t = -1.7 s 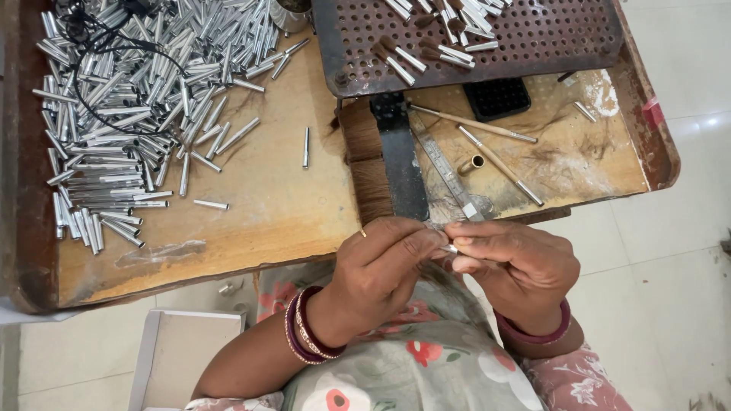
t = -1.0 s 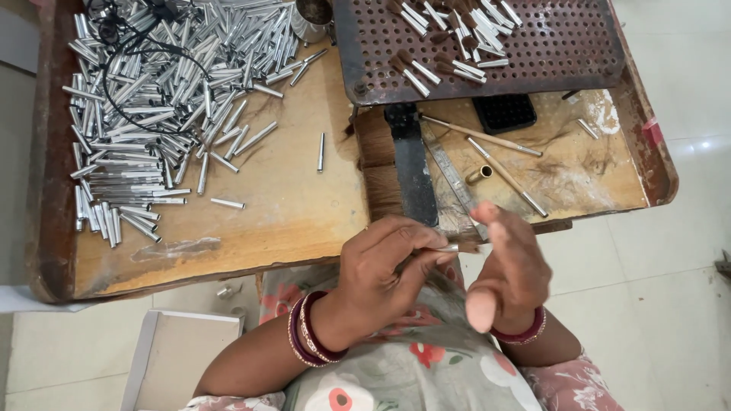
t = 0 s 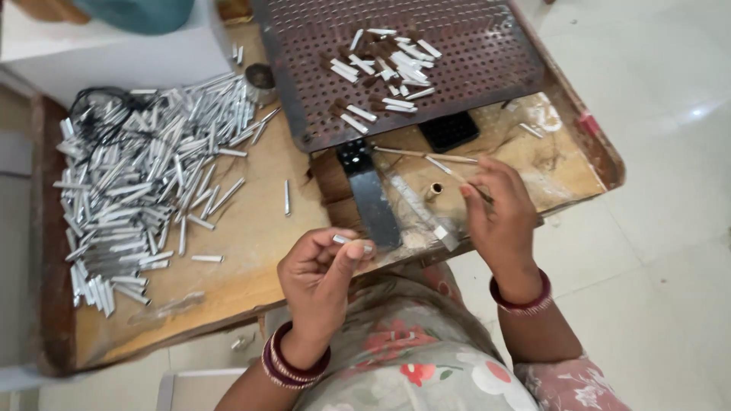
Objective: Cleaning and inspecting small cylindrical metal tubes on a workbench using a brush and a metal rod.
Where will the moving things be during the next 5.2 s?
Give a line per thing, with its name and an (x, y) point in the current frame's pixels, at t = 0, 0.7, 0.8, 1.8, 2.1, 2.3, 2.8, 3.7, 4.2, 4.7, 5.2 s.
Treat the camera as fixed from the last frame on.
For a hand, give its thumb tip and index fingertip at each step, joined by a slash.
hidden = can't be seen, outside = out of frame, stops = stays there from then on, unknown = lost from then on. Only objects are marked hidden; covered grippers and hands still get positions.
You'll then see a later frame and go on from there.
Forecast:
wooden rod with metal tips: (464, 182) (397, 255) (404, 251) (441, 185) stops
silver metal tube: (349, 242) (343, 244) (343, 244) (399, 288) (400, 291) (403, 286) (409, 278) (468, 273) hidden hidden hidden
left hand: (350, 246)/(348, 238) (346, 249)/(344, 243) (347, 250)/(345, 246) (372, 279)/(377, 277) (369, 272)/(378, 277) (376, 276)/(381, 268) (403, 287)/(417, 295) (453, 326)/(440, 303) (337, 264)/(309, 229) (330, 276)/(289, 229) (350, 280)/(340, 257)
right hand: (467, 185)/(475, 178) (403, 257)/(409, 249) (411, 249)/(419, 242) (406, 299)/(412, 281) (406, 302)/(414, 285) (406, 297)/(415, 282) (415, 323)/(414, 307) (481, 281)/(473, 273) (409, 147)/(408, 131) (369, 274)/(371, 262) (361, 260)/(371, 256)

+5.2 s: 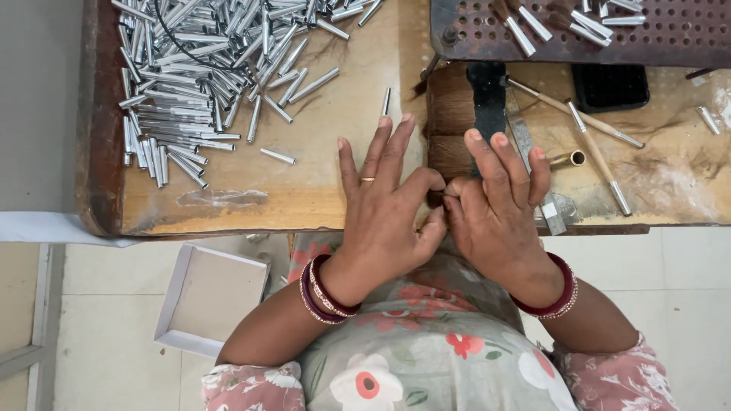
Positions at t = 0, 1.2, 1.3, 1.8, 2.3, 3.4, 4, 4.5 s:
small brass cup: (568, 160) (568, 160) (568, 160) (582, 156) hidden (577, 152) (583, 150) (583, 149)
tuft of brown bristles: (437, 198) (504, 219) (497, 212) (576, 155) hidden hidden hidden hidden
left hand: (435, 211)/(434, 183) (503, 223)/(499, 229) (494, 216)/(489, 223) (558, 181)/(612, 88) (555, 162)/(633, 67) (433, 144)/(422, 130) (436, 150)/(422, 133) (434, 152)/(419, 135)
right hand: (447, 193)/(459, 193) (505, 230)/(514, 215) (564, 220)/(568, 203) (590, 145)/(595, 148) (533, 203)/(593, 132) (546, 160)/(570, 150) (551, 155)/(579, 150) (581, 140)/(596, 142)

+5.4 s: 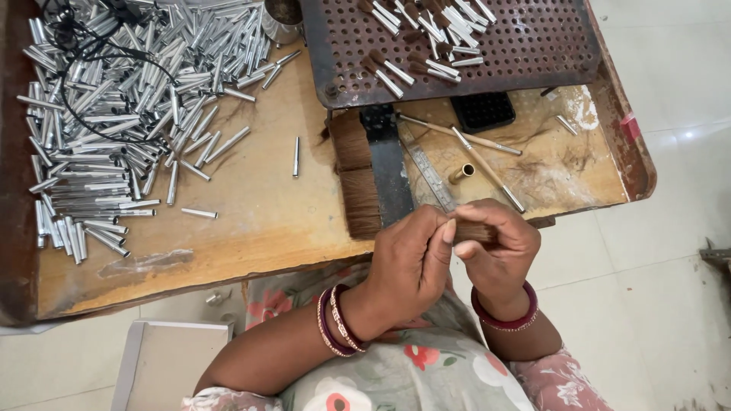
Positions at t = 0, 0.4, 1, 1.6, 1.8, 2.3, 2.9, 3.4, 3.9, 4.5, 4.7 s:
wooden rod with metal tips: (488, 169) (488, 169) (488, 169) (488, 169) (488, 169) (488, 169) (488, 169) (488, 169) (488, 169) (467, 229) (440, 230)
silver metal tube: hidden hidden hidden (441, 238) (437, 237) (436, 242) (427, 242) (437, 253) (421, 226) (363, 194) (368, 200)
tuft of brown bristles: (472, 232) (451, 230) (477, 213) (452, 230) (455, 238) (454, 239) (453, 241) hidden hidden hidden hidden
left hand: (450, 224)/(448, 234) (434, 229)/(424, 224) (232, 112)/(230, 100) (432, 252)/(436, 236) (420, 239)/(421, 227) (422, 242)/(422, 232) (415, 246)/(414, 237) (423, 257)/(424, 244) (415, 236)/(421, 222) (359, 204)/(363, 193) (366, 207)/(369, 196)
right hand: (474, 242)/(475, 211) (458, 229)/(465, 222) (489, 212)/(490, 206) (466, 226)/(462, 218) (473, 236)/(463, 230) (454, 239)/(465, 233) (440, 250)/(455, 219) (440, 264)/(453, 231) (428, 243)/(439, 227) (459, 229)/(475, 223) (440, 232)/(449, 223)

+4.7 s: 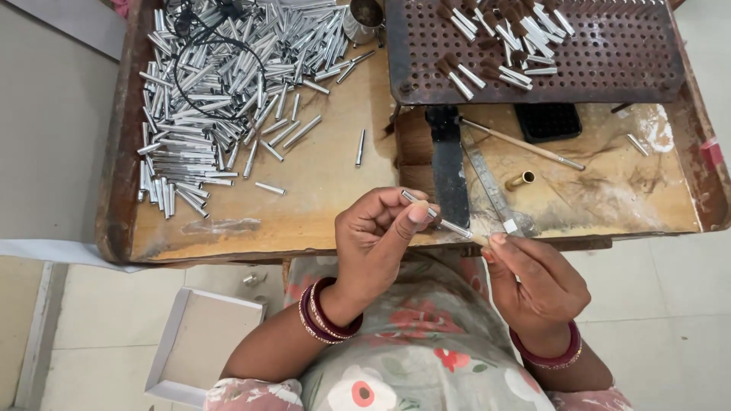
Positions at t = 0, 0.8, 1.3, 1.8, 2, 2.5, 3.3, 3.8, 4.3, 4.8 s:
wooden rod with metal tips: (488, 243) (530, 177) stops
silver metal tube: (419, 204) (470, 253) (476, 268) (480, 270) (477, 260) (539, 259) (553, 190) hidden hidden hidden
left hand: (416, 211)/(420, 201) (480, 264)/(475, 250) (457, 248)/(463, 249) (462, 256)/(468, 252) (475, 269)/(472, 262) (500, 317)/(497, 293) (477, 268)/(472, 255) (435, 237)/(405, 167) (382, 216)/(366, 185) (414, 232)/(413, 216)
right hand: (487, 245)/(498, 237) (486, 274)/(491, 240) (478, 280)/(485, 260) (475, 283)/(483, 267) (464, 282)/(477, 274) (542, 266)/(550, 260) (561, 197)/(580, 187) (455, 233)/(462, 217) (419, 234)/(424, 227) (427, 219)/(437, 219)

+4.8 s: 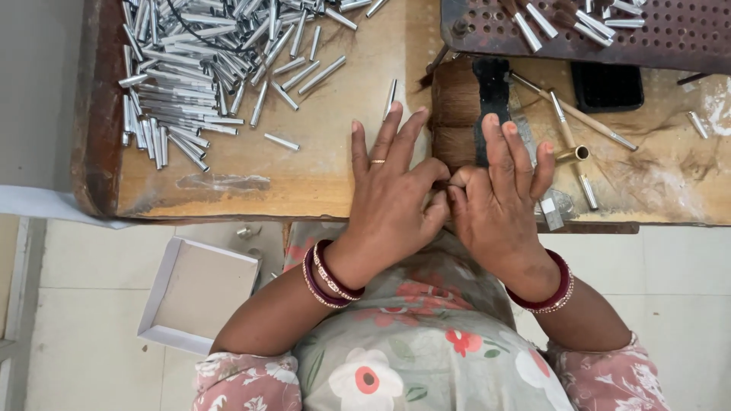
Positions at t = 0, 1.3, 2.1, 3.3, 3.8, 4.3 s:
small brass cup: (571, 154) (571, 154) (571, 154) (590, 160) (600, 164) (601, 159)
tuft of brown bristles: (443, 185) (498, 208) (578, 151) hidden hidden hidden
left hand: (438, 196)/(440, 178) (480, 200)/(473, 211) (556, 182)/(593, 77) (438, 139)/(416, 143) (416, 138)/(412, 152) (426, 145)/(418, 138)
right hand: (452, 183)/(464, 183) (625, 180)/(653, 162) (597, 149)/(594, 153) (548, 160)/(577, 146) (561, 159)/(591, 150) (555, 157)/(581, 145)

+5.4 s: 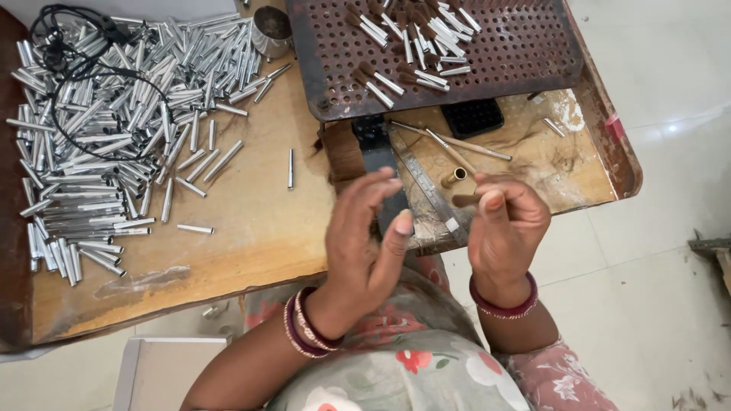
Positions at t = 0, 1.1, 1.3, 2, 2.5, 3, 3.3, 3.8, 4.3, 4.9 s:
wooden rod with metal tips: (463, 163) (463, 163) (463, 163) (463, 163) (463, 163) (463, 163) (463, 163) (463, 163) (470, 162) (426, 233)
silver metal tube: hidden hidden hidden (422, 235) (423, 250) (416, 253) (413, 252) (421, 258) (356, 216) (348, 211)
tuft of brown bristles: (466, 200) (459, 231) (474, 215) (442, 234) (436, 250) (442, 252) hidden hidden hidden hidden
left hand: (404, 215)/(395, 185) (386, 201)/(383, 194) (227, 128)/(223, 116) (396, 244)/(406, 226) (401, 250)/(406, 239) (391, 254)/(400, 245) (405, 258)/(402, 248) (412, 266)/(411, 255) (360, 225)/(358, 215) (348, 217)/(350, 209)
right hand: (493, 199)/(482, 192) (469, 229)/(474, 218) (491, 215)/(495, 205) (459, 236)/(449, 229) (449, 247)/(443, 240) (425, 308)/(429, 241) (428, 265)/(437, 238) (439, 292)/(443, 239) (478, 165)/(487, 162) (431, 244)/(439, 237)

